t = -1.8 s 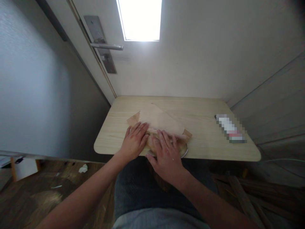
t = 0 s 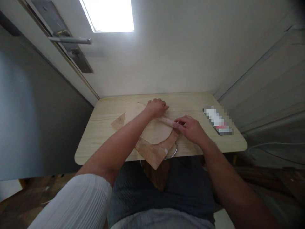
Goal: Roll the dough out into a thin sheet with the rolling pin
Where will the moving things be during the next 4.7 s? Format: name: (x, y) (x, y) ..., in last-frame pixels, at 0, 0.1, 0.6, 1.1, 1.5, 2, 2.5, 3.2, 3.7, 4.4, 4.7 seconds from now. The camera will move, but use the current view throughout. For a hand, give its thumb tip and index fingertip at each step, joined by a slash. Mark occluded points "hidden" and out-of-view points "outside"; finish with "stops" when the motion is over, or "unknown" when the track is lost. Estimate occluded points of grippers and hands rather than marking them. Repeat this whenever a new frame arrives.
wooden rolling pin: (169, 122) (168, 123) (168, 124) (166, 127) (164, 129) (163, 132) (161, 134) (158, 138) (158, 141) (157, 141) (158, 132)
left hand: (167, 106)/(165, 107) (168, 108)/(167, 107) (168, 111)/(168, 107) (166, 113)/(166, 110) (163, 117)/(164, 113) (160, 120)/(163, 115) (157, 124)/(159, 116) (151, 129)/(154, 120) (148, 134)/(150, 124) (143, 136)/(146, 125) (128, 124)/(128, 118)
right hand: (175, 123)/(174, 123) (176, 121)/(174, 122) (174, 127)/(174, 120) (170, 132)/(173, 122) (164, 140)/(169, 126) (159, 147)/(167, 131) (154, 155)/(164, 136) (146, 168)/(155, 146) (144, 174)/(152, 148) (161, 149)/(161, 142) (168, 142)/(167, 135)

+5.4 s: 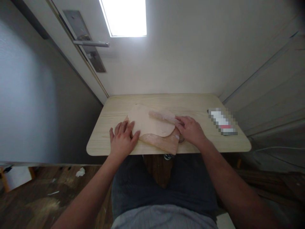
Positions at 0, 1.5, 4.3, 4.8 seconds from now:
wooden rolling pin: (167, 119) (166, 115) (163, 113) (162, 113)
left hand: (138, 133)/(135, 123) (132, 132)/(134, 128) (155, 105)/(155, 104) (155, 106)/(155, 104)

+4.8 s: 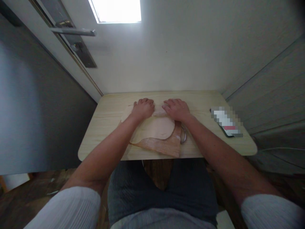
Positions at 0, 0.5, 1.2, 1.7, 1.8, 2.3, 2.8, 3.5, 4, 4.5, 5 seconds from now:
wooden rolling pin: (161, 113) (161, 113) (161, 114) (162, 115) (162, 115) (162, 117) (162, 117) (162, 119) (162, 120) stops
left hand: (153, 105)/(153, 103) (153, 107)/(153, 104) (154, 109)/(154, 106) (155, 110)/(154, 107) (155, 110)/(154, 108) (155, 112)/(155, 109) (155, 112)/(155, 109) (155, 114)/(155, 109) (156, 116)/(155, 111) (156, 117)/(156, 114) (156, 120)/(156, 113)
right hand: (164, 107)/(165, 103) (165, 108)/(165, 106) (167, 110)/(166, 109) (167, 112)/(167, 108) (167, 112)/(167, 108) (168, 114)/(167, 109) (168, 115)/(168, 109) (167, 118)/(169, 110) (163, 123)/(170, 111) (164, 126)/(171, 112) (165, 128)/(171, 114)

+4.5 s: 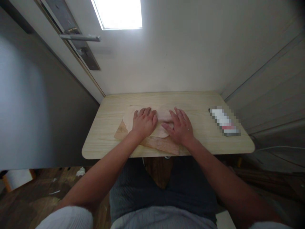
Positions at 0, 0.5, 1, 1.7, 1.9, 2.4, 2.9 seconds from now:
wooden rolling pin: (163, 120) (163, 121) (163, 122) (163, 123) (163, 123) (164, 125) (164, 127)
left hand: (156, 117)/(156, 113) (157, 119)/(157, 113) (157, 121)/(157, 114) (157, 124)/(158, 117) (157, 125)/(158, 117) (157, 128)/(159, 119) (157, 131)/(159, 122)
right hand: (164, 125)/(170, 112) (165, 127)/(170, 113) (163, 130)/(172, 115) (163, 135)/(172, 118) (163, 137)/(172, 118) (163, 140)/(173, 122) (163, 144)/(173, 125)

